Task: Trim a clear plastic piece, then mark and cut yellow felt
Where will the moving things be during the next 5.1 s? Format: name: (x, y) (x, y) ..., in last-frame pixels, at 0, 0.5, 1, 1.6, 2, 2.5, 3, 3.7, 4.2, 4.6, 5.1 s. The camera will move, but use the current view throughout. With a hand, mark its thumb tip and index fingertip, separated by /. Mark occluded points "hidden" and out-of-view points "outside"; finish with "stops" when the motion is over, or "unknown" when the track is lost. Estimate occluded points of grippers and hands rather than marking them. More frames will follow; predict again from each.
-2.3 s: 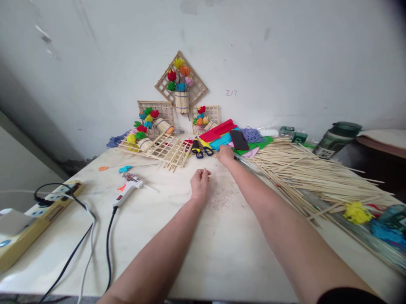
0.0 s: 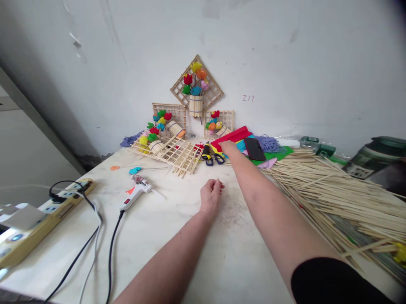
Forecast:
yellow felt sheet: (216, 149) (216, 149) (216, 149) (216, 149) (216, 149) (216, 149) (216, 149) (215, 148) (213, 138) (213, 132) (210, 130)
right hand: (223, 146)/(219, 145) (225, 146)/(224, 147) (227, 139)/(227, 136) (225, 146)/(224, 143) (223, 156)/(219, 148) (222, 152)/(220, 151) (222, 152)/(221, 152) (221, 148)/(221, 148) (219, 139)/(220, 137) (218, 133)/(219, 129) (214, 132)/(215, 125)

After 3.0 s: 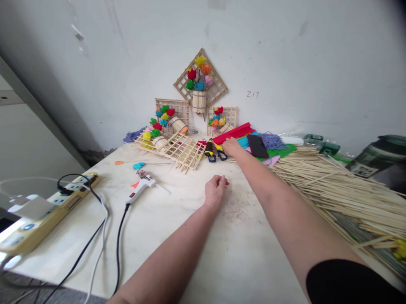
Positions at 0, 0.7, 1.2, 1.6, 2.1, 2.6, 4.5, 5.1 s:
yellow felt sheet: (219, 147) (218, 144) (217, 134) (215, 129) (212, 127) (220, 113) (209, 198) (231, 225)
right hand: (225, 149)/(224, 148) (224, 145)/(224, 145) (222, 135)/(223, 134) (222, 129)/(223, 126) (218, 128)/(218, 121) (223, 107)/(226, 105) (216, 188)/(207, 183) (207, 192)/(215, 179)

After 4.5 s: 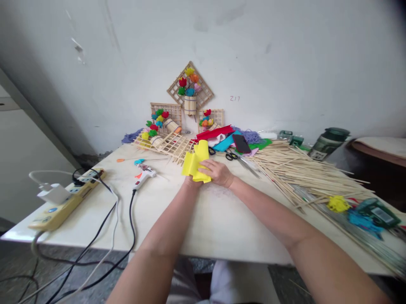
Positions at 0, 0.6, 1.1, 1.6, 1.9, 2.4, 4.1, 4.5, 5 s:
yellow felt sheet: (197, 162) (197, 160) (200, 169) (205, 166) (205, 166) (195, 163) (210, 171) (219, 173) (218, 173)
left hand: (197, 160)/(206, 159) (205, 162)/(202, 160) (208, 168)/(202, 162) (207, 170)/(201, 161) (208, 170)/(203, 162) (198, 160)/(205, 162) (192, 160)/(210, 166) (211, 169)/(208, 166) (204, 174)/(203, 170)
right hand: (206, 173)/(198, 170) (199, 175)/(205, 166) (214, 168)/(214, 167) (228, 162)/(228, 160) (230, 161)/(230, 159) (223, 162)/(223, 167) (217, 173)/(214, 165) (225, 172)/(226, 168) (223, 169)/(229, 163)

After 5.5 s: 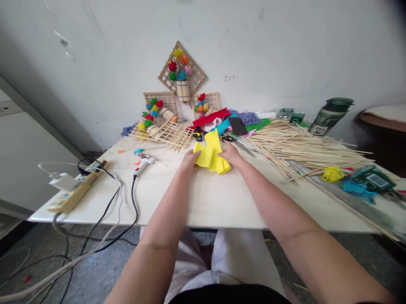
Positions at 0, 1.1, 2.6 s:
yellow felt sheet: (213, 155) (217, 154) (221, 154)
left hand: (202, 152)/(202, 151) (196, 155)/(193, 153) (213, 160)/(206, 154)
right hand: (217, 154)/(223, 142) (224, 150)/(230, 142) (229, 152)/(233, 145)

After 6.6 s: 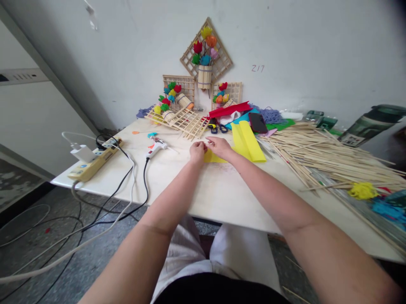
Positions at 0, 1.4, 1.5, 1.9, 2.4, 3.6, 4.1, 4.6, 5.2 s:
left hand: (203, 143)/(204, 143) (212, 146)/(209, 148) (213, 145)/(210, 148) (213, 145)/(210, 148) (211, 144)/(211, 146) (213, 144)/(210, 147) (213, 145)/(212, 146) (213, 143)/(210, 146) (215, 143)/(208, 145)
right hand: (207, 146)/(205, 141) (210, 145)/(210, 147) (210, 145)/(210, 147) (211, 144)/(211, 145) (212, 142)/(212, 144) (211, 144)/(211, 144) (213, 142)/(212, 142) (211, 142)/(211, 143) (216, 140)/(215, 142)

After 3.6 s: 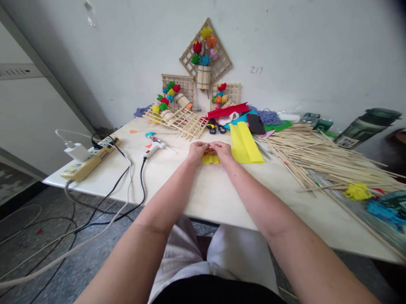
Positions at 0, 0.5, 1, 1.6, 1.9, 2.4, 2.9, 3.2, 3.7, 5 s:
left hand: (211, 144)/(209, 147) (211, 145)/(210, 146) (211, 143)/(209, 146) (213, 143)/(206, 145) (215, 145)/(207, 145) (216, 145)/(208, 146) (215, 148)/(211, 150) (215, 147)/(212, 149) (210, 143)/(209, 146) (206, 152)/(198, 149)
right hand: (209, 144)/(210, 143) (211, 142)/(210, 142) (210, 142)/(209, 143) (214, 140)/(213, 142) (213, 143)/(212, 144) (212, 144)/(215, 145) (216, 147)/(216, 149) (216, 147)/(217, 149) (216, 143)/(217, 146) (208, 158)/(208, 148)

